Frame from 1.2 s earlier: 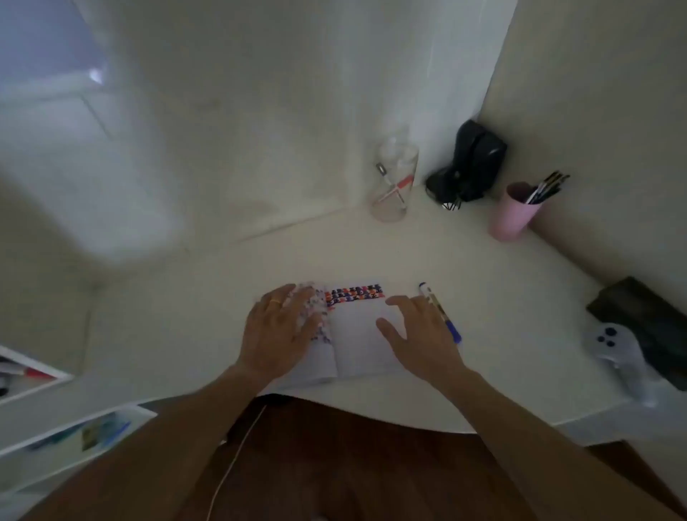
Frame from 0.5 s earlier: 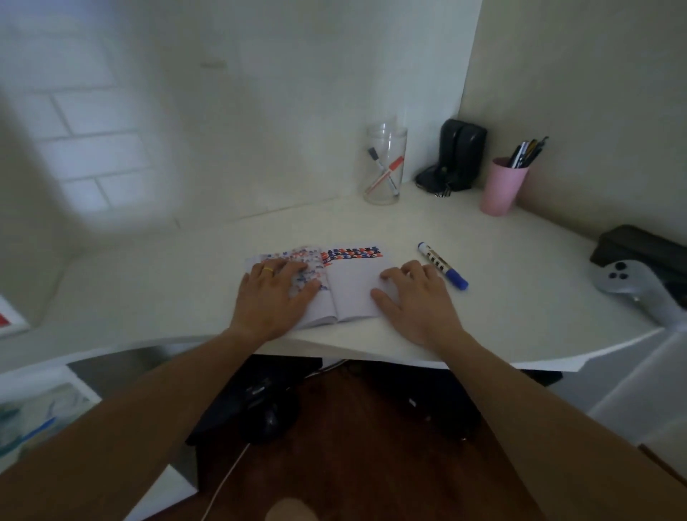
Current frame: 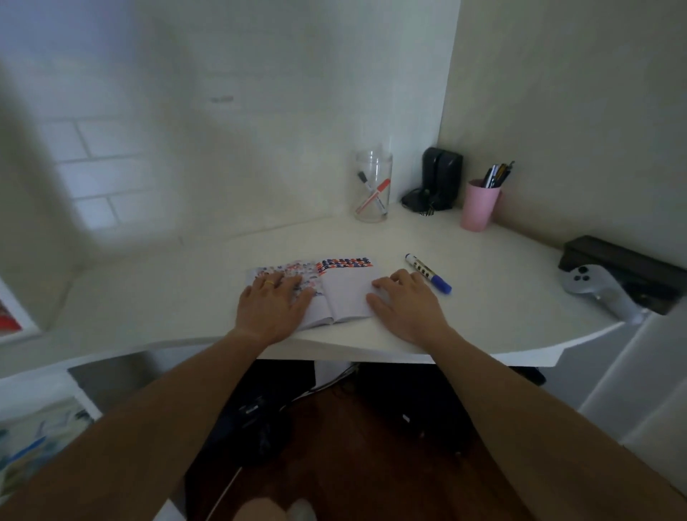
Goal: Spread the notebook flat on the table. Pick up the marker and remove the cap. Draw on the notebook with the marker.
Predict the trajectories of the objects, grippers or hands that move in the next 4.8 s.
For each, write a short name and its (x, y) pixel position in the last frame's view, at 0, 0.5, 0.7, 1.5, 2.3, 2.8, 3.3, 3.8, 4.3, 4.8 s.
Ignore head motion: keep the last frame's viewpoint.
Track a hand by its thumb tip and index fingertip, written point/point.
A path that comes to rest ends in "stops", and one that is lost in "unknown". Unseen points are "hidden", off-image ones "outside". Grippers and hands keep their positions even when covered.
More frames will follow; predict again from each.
white marker with blue end: (424, 271) (424, 271) (414, 265) (348, 224) (346, 226) (342, 224) (358, 230) (361, 249) stops
blue marker cap: (441, 285) (400, 270) (384, 264) (326, 243) (329, 243) (323, 244) (313, 240) (323, 255) (318, 266) (318, 268)
left hand: (306, 287)/(296, 282) (310, 272)/(296, 275) (318, 247)/(308, 248) (324, 242)/(326, 233) (322, 230)/(316, 249) (317, 227)/(304, 251) (308, 229)/(316, 248) (318, 243)/(318, 258) (320, 262)/(323, 258) (319, 267)/(323, 259)
right hand: (372, 295)/(377, 285) (393, 264)/(399, 250) (416, 269)/(417, 256) (342, 222)/(341, 224) (334, 219)/(329, 234) (330, 222)/(321, 229) (347, 227)/(342, 235) (339, 259)/(340, 260) stops

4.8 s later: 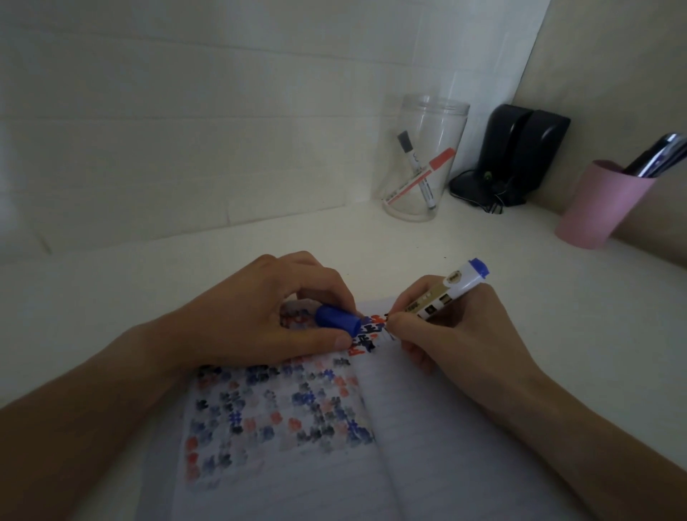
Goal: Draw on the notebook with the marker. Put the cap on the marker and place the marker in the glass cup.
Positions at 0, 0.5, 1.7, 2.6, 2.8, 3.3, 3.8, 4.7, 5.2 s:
white marker with blue end: (440, 295) (442, 295) (445, 264) (415, 278) (416, 277) (408, 279) (395, 295) (445, 65) (433, 154)
blue marker cap: (338, 320) (337, 320) (324, 270) (330, 268) (331, 267) (334, 266) (338, 268) (461, 49) (424, 139)
left hand: (351, 336)/(358, 312) (352, 337)/(357, 313) (324, 278)/(340, 256) (333, 278)/(346, 248) (336, 277)/(344, 245) (342, 270)/(355, 251) (348, 261)/(354, 261) (304, 233)/(317, 214) (304, 233)/(316, 214)
right hand: (388, 321)/(393, 323) (387, 320)/(392, 319) (431, 266)/(425, 267) (415, 280)/(402, 264) (418, 280)/(404, 265) (413, 286)/(398, 263) (378, 303)/(384, 276) (455, 67)/(461, 23) (445, 93)/(444, 63)

